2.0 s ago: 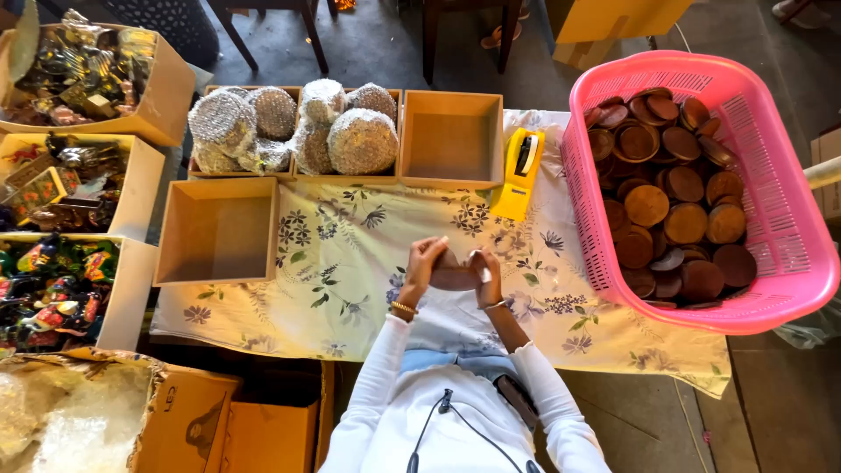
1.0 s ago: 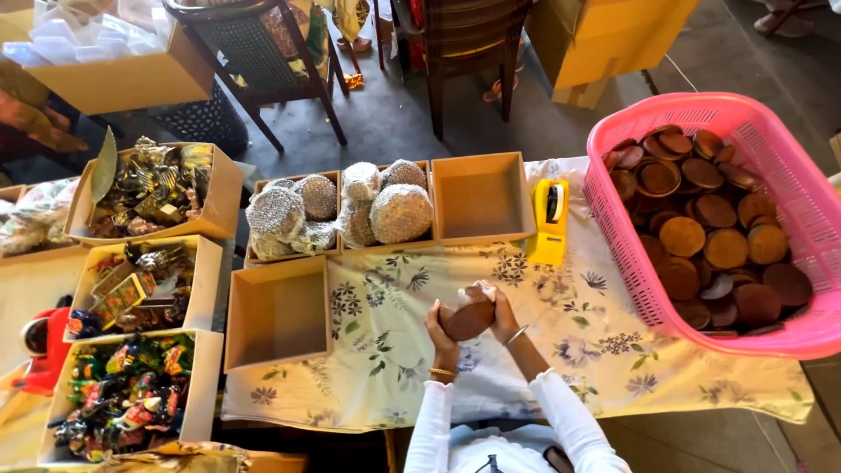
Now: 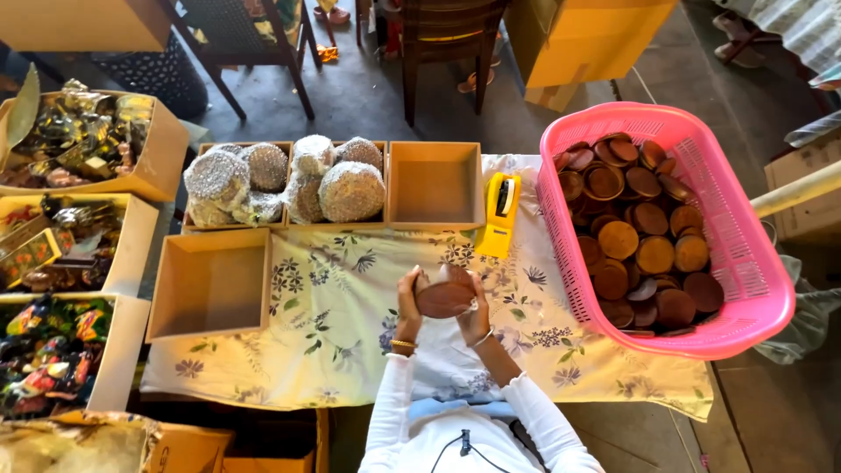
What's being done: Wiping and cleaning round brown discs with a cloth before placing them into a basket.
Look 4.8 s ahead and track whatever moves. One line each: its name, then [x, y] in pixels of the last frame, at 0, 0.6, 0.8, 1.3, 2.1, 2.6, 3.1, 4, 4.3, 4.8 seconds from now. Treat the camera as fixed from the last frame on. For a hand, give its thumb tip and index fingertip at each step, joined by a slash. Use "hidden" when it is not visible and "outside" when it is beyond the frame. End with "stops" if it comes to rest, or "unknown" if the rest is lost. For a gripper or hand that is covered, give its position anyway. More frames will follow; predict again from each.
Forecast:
small white wiping cloth: [453, 276] [454, 277] [454, 279] [453, 278] [476, 290] [452, 268] [454, 275] [457, 283] [461, 268] [485, 272]
left hand: [413, 267]/[419, 280] [435, 265]/[438, 282] [445, 266]/[442, 281] [429, 259]/[431, 280] [422, 264]/[431, 282] [432, 264]/[439, 277] [442, 266]/[446, 283] [430, 267]/[430, 285] [418, 264]/[424, 281] [420, 265]/[433, 283]
right hand: [478, 278]/[460, 269] [474, 271]/[456, 276] [458, 281]/[454, 278] [479, 275]/[466, 273] [486, 277]/[467, 267] [467, 287]/[462, 270] [458, 282]/[451, 274] [468, 271]/[459, 275] [489, 270]/[478, 266] [514, 276]/[510, 267]

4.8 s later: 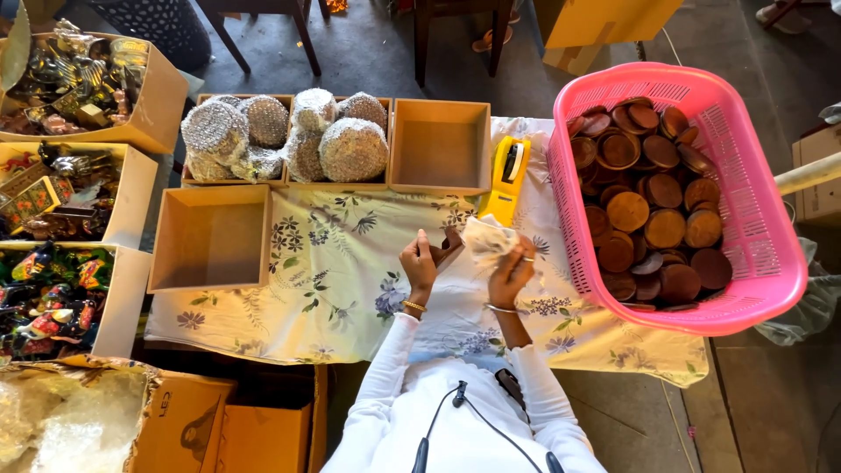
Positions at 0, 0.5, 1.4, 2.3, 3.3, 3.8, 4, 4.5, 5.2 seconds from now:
round brown wooden coaster holder: [444, 250] [452, 263] [447, 257] [450, 263] [417, 269] [422, 268] [432, 262] [415, 265] [405, 258]
small white wiping cloth: [488, 240] [462, 242] [471, 248] [428, 268] [403, 255] [438, 248] [408, 259] [425, 243] [423, 236]
left hand: [421, 230]/[434, 250] [420, 240]/[423, 261] [419, 258]/[441, 245] [412, 262]/[434, 256] [396, 265]/[417, 264] [397, 263]/[419, 267] [404, 264]/[419, 264] [395, 251]/[412, 250] [375, 245]/[403, 240]
right hand: [518, 246]/[514, 236] [474, 237]/[456, 234] [478, 269]/[472, 243] [432, 283]/[429, 261] [401, 264]/[397, 245] [433, 259]/[449, 239] [411, 270]/[417, 245] [430, 246]/[428, 238] [427, 245]/[428, 225]

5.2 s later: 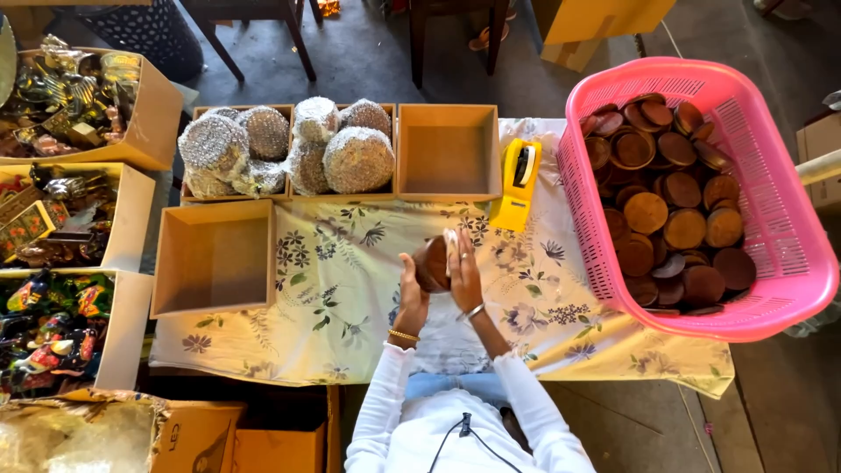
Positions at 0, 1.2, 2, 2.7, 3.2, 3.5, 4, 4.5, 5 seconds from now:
round brown wooden coaster holder: [434, 265] [436, 293] [437, 294] [436, 287] [439, 282] [437, 289] [428, 286] [423, 279] [440, 285]
small white wiping cloth: [452, 243] [434, 265] [437, 272] [451, 249] [446, 263] [438, 260] [428, 270] [435, 260] [449, 262]
left hand: [403, 254]/[430, 248] [423, 260]/[430, 275] [423, 256]/[427, 279] [416, 254]/[426, 277] [422, 258]/[433, 278] [413, 258]/[422, 273] [413, 263]/[420, 266] [402, 258]/[415, 271] [406, 261]/[416, 276]
right hand: [457, 252]/[456, 232] [448, 252]/[444, 255] [445, 259]/[447, 268] [464, 267]/[460, 252] [465, 273]/[461, 254] [467, 261]/[456, 258] [441, 279]/[434, 261] [442, 278]/[447, 252] [469, 257]/[453, 256]

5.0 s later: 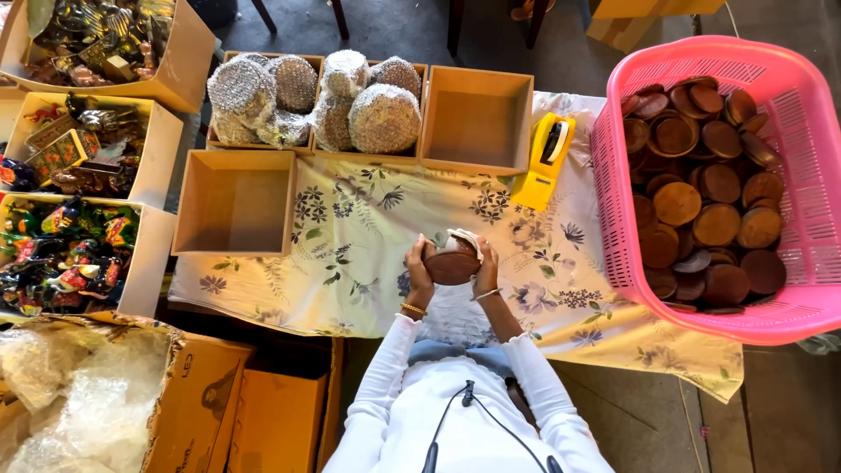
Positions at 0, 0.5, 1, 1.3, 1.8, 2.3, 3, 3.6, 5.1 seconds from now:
round brown wooden coaster holder: [451, 263] [459, 256] [454, 247] [454, 249] [448, 250] [452, 252] [461, 247] [452, 249] [446, 251]
small white wiping cloth: [463, 240] [473, 230] [478, 240] [484, 240] [469, 236] [449, 227] [437, 242] [464, 235] [455, 231]
left hand: [419, 235]/[428, 251] [461, 258]/[452, 244] [457, 252]/[449, 233] [444, 241]/[449, 239] [445, 245]/[452, 241] [414, 246]/[451, 239] [412, 249]/[446, 240] [431, 245]/[454, 241] [417, 247]/[448, 240]
right hand: [483, 238]/[467, 235] [493, 226]/[484, 243] [493, 236]/[480, 253] [486, 240]/[476, 253] [464, 244]/[477, 220] [438, 242]/[433, 222] [431, 251]/[429, 235] [466, 236]/[469, 219] [454, 235]/[459, 214]

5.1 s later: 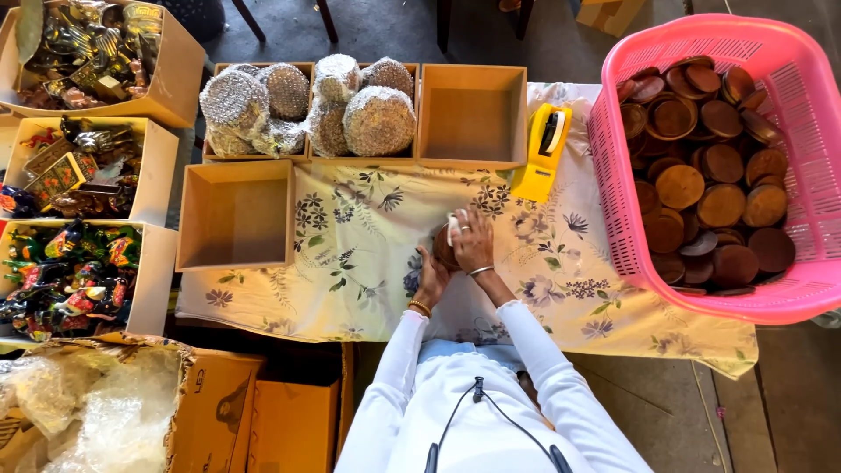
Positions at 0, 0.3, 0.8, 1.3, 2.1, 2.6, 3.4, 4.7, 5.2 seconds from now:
round brown wooden coaster holder: [447, 247] [448, 246] [458, 254] [467, 249] [449, 250] [464, 246] [451, 232] [463, 248] [457, 244]
small white wiping cloth: [455, 226] [453, 237] [460, 224] [483, 226] [465, 253] [518, 235] [466, 249] [481, 261] [485, 226]
left hand: [418, 244]/[448, 235] [427, 238]/[446, 233] [433, 231]/[449, 239] [434, 232]/[450, 229] [440, 232]/[456, 237] [438, 232]/[470, 237] [450, 234]/[457, 233] [439, 230]/[470, 246] [423, 230]/[463, 225]
right hand: [453, 230]/[457, 209] [448, 259]/[452, 232] [471, 217]/[470, 221] [496, 221]/[490, 225] [464, 248]/[467, 248] [548, 229]/[526, 219] [474, 244]/[466, 240] [480, 254]/[480, 260] [493, 231]/[499, 221]

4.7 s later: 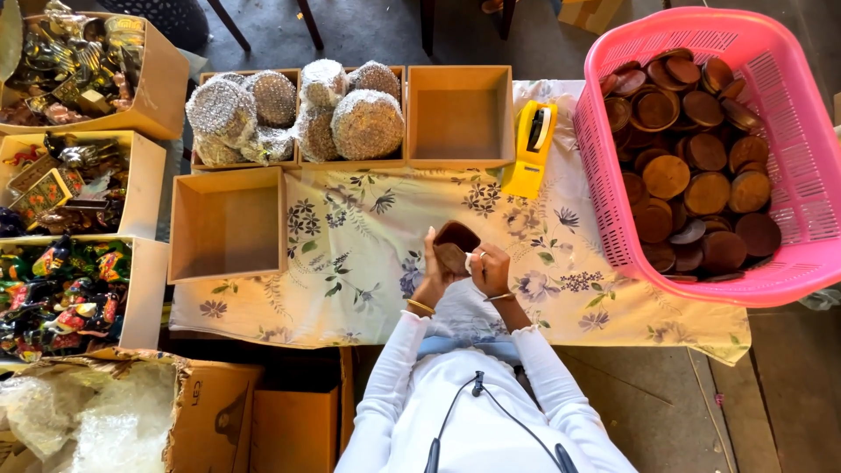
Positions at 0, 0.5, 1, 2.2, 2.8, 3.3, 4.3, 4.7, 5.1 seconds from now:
round brown wooden coaster holder: [455, 248] [448, 244] [441, 237] [447, 242] [453, 250] [449, 247] [454, 249] [455, 254] [457, 257]
small white wiping cloth: [472, 260] [475, 226] [448, 253] [448, 253] [452, 254] [454, 257] [454, 253] [465, 242] [466, 231]
left hand: [429, 231]/[461, 246] [414, 232]/[453, 226] [422, 235]/[444, 233] [424, 232]/[449, 230] [431, 231]/[451, 235] [428, 227]/[452, 235] [434, 232]/[454, 232] [440, 231]/[466, 235] [444, 233]/[469, 234]
right hand: [470, 253]/[471, 260] [483, 230]/[488, 220] [438, 265]/[445, 254] [457, 282]/[453, 262] [447, 289]/[450, 266] [455, 282]/[451, 260] [453, 286]/[450, 252] [468, 259]/[462, 242] [464, 248]/[460, 241]

